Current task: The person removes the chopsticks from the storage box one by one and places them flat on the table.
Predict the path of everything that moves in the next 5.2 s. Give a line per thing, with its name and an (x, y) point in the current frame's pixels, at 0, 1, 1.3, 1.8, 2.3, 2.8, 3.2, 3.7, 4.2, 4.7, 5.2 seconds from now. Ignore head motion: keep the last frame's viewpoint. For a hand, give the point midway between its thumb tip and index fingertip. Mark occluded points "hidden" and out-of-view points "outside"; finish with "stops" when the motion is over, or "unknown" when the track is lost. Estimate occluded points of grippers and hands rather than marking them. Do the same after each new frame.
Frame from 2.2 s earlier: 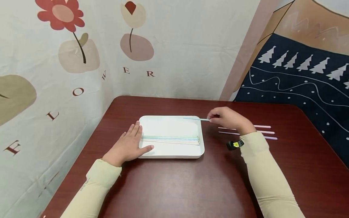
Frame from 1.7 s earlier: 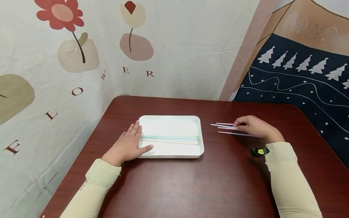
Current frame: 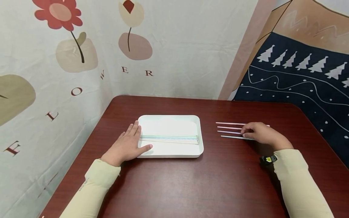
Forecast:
light green chopstick: (169, 136) (169, 136) (169, 136) (169, 136) (169, 135) (169, 134) (169, 133) (169, 133) (169, 131) (177, 126) (204, 125)
right hand: (238, 135) (172, 125) (166, 129) (163, 134) (163, 135) (163, 134) (163, 134) (163, 134) (165, 131) (172, 125) (199, 126)

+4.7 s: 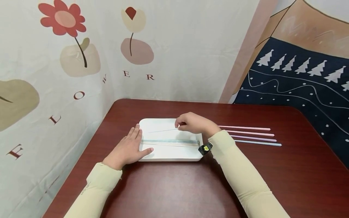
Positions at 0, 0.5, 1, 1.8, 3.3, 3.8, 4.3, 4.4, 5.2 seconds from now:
light green chopstick: (178, 129) (204, 128) (233, 137) (252, 145) stops
right hand: (173, 128) (200, 129) (228, 138) (246, 146) (228, 138) (205, 131) (179, 131) (175, 131) (162, 138)

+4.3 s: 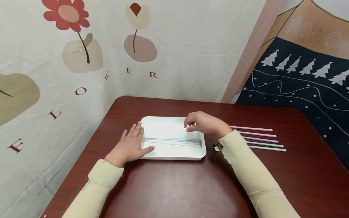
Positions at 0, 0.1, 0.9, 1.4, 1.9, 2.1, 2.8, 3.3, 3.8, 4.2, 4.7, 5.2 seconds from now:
light green chopstick: (172, 139) (172, 139) (172, 139) (172, 138) (172, 137) (172, 136) (172, 135) (172, 133) (173, 129) (186, 126) (212, 127) (236, 139)
right hand: (181, 130) (177, 130) (164, 137) (165, 139) (165, 137) (165, 136) (165, 136) (165, 133) (168, 129) (183, 126) (209, 129) (230, 139)

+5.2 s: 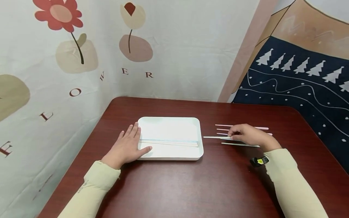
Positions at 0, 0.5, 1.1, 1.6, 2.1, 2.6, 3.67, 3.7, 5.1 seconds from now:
light green chopstick: (232, 138) (247, 146) (255, 149) stops
right hand: (226, 139) (240, 147) (249, 149) (248, 150) (247, 150) (243, 145) (180, 128) (178, 127) (163, 140)

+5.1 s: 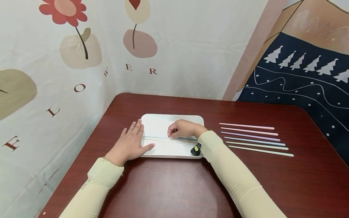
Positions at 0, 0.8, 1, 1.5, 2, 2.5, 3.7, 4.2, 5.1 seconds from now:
light blue chopstick: (172, 138) (173, 135) (172, 134) (172, 133) (174, 130) (186, 128) (243, 141) (260, 152) (265, 156)
right hand: (166, 138) (165, 136) (165, 136) (167, 134) (169, 130) (182, 128) (237, 142) (253, 152) (258, 156)

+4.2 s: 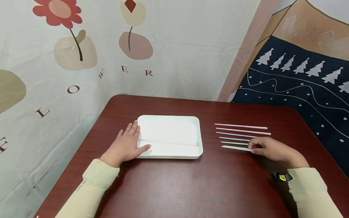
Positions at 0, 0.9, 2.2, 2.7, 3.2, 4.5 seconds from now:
light blue chopstick: (253, 150) (258, 154) stops
right hand: (247, 151) (251, 154) (238, 143) (196, 129) (167, 135) (160, 141)

